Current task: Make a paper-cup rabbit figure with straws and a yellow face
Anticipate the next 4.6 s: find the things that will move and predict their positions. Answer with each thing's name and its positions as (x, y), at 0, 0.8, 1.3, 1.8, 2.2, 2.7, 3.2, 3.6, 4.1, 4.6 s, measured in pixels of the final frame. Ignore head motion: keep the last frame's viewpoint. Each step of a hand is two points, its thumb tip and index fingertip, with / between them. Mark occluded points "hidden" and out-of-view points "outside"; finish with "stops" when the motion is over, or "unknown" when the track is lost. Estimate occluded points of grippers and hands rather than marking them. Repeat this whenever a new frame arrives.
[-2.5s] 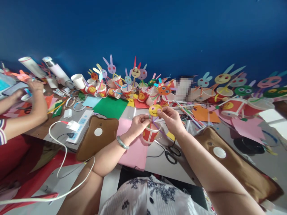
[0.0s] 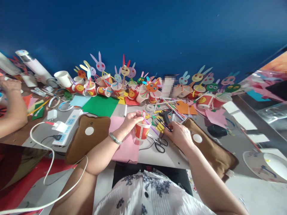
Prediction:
red paper cup with straws: (142, 130) (143, 136) (142, 135) stops
black hot glue gun: (165, 116) (165, 116) (169, 114) (182, 108) (173, 126) (166, 144) (182, 127) (173, 129) (155, 127) (151, 127)
black-handled scissors: (158, 143) (158, 143) (158, 143) (158, 143) (158, 143) (158, 143) (170, 128) (160, 129) hidden hidden
left hand: (145, 118)/(144, 117) (149, 123)/(147, 123) (148, 122)/(147, 121) (148, 122)/(146, 122) (146, 120)/(146, 119) (145, 119)/(145, 119) (145, 119)/(145, 119) (147, 122)/(146, 120) (146, 122)/(147, 122) (145, 123)/(146, 123)
right hand: (165, 128)/(168, 129) (163, 120)/(168, 117) (170, 117)/(173, 112) (175, 115)/(185, 107) (168, 133)/(173, 131) (162, 153)/(167, 147) (171, 132)/(177, 131) (170, 132)/(166, 135) (157, 132)/(157, 140) (156, 131)/(156, 139)

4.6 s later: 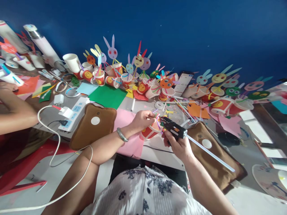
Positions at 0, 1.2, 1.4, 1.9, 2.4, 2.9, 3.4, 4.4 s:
red paper cup with straws: (150, 130) (150, 130) (150, 130) (150, 131) (150, 131) (150, 132) (150, 132) (143, 120)
black hot glue gun: (173, 128) (171, 127) (169, 127) (170, 127) (171, 126) (170, 126) (170, 126) (198, 126)
left hand: (155, 120)/(155, 121) (154, 121)/(156, 119) (153, 121)/(156, 119) (154, 121)/(155, 120) (153, 121)/(155, 120) (153, 121)/(155, 121) (153, 121)/(156, 121) (146, 107)/(147, 105)
right hand: (165, 130)/(163, 138) (164, 130)/(164, 138) (163, 130)/(164, 139) (163, 130)/(165, 139) (164, 129)/(166, 140) (164, 129)/(166, 140) (164, 128)/(166, 140) (191, 130)/(198, 126)

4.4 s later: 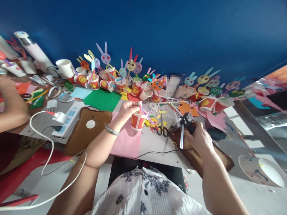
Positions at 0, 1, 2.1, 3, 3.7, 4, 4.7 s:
red paper cup with straws: (138, 121) (141, 124) (142, 129) (143, 128) (144, 125) stops
yellow paper rabbit face: (153, 121) (155, 119) (150, 114) (148, 110) (149, 106) stops
black hot glue gun: (187, 123) (181, 116) stops
left hand: (140, 108)/(140, 106) (143, 113)/(143, 111) (147, 120)/(148, 118) (148, 115)/(146, 117) (151, 111)/(145, 115) stops
right hand: (183, 128)/(188, 123) (156, 121)/(159, 123) (152, 109)/(150, 109) (150, 104)/(147, 90) (147, 111)/(146, 110) stops

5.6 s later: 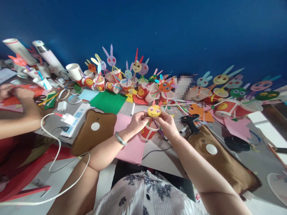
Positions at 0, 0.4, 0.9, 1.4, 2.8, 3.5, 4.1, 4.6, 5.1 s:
red paper cup with straws: (148, 131) (148, 131) (149, 131) (149, 131) (149, 131) (140, 114) (134, 111) (132, 105) (127, 103)
yellow paper rabbit face: (154, 111) (155, 112) (155, 112) (155, 112) (154, 111) (136, 95) (130, 93) (123, 88) (118, 88)
left hand: (151, 118)/(150, 120) (156, 117)/(149, 120) (155, 116)/(150, 119) (156, 116)/(150, 119) (156, 117)/(149, 120) (139, 100)/(135, 107) (127, 95)/(130, 100) (127, 92)/(125, 95) (127, 98)/(120, 95)
right hand: (153, 116)/(151, 113) (152, 116)/(150, 112) (153, 115)/(150, 113) (152, 116)/(150, 112) (154, 116)/(153, 116) (164, 111)/(164, 110) (158, 115)/(157, 116) (154, 118)/(153, 119) (151, 121)/(150, 122)

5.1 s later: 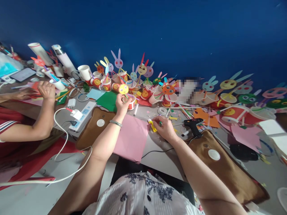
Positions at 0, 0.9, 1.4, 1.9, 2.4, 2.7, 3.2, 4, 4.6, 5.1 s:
yellow paper rabbit face: (123, 89) (128, 90) (128, 89) (128, 89) (130, 88) (133, 89) (129, 86) stops
left hand: (131, 98)/(125, 96) (120, 94)/(121, 94) (121, 97)/(120, 94) (122, 99)/(122, 102) (126, 104)/(126, 105) (123, 103)/(127, 103) (124, 103)/(127, 102) (124, 96)/(128, 94) (141, 146)/(137, 131) (148, 142)/(133, 122)
right hand: (153, 121)/(152, 123) (153, 122)/(152, 123) (152, 121)/(152, 123) (148, 116)/(147, 114) (135, 105)/(135, 100) (135, 104)/(136, 103) (135, 104)/(135, 101) (143, 125)/(142, 123) (140, 124)/(141, 121) (137, 119)/(137, 118)

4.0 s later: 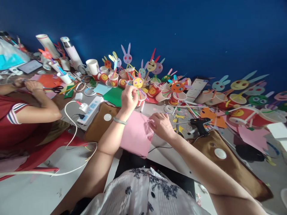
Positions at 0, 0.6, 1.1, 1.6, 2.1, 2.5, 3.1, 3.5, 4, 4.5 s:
pink paper sheet: (136, 134) (136, 131) (136, 132) (128, 131) (130, 130) (132, 131) (137, 129) stops
left hand: (133, 92)/(137, 90) (148, 143)/(144, 127) (155, 139)/(141, 118) (124, 130)/(118, 113) (129, 132)/(118, 118) (148, 133)/(146, 119) (159, 134)/(157, 136) (154, 138)/(156, 137) (155, 141)/(162, 139) (159, 142)/(162, 136)
right hand: (150, 121)/(149, 120) (146, 121)/(147, 118) (144, 116)/(144, 115) (146, 119)/(145, 120) unknown

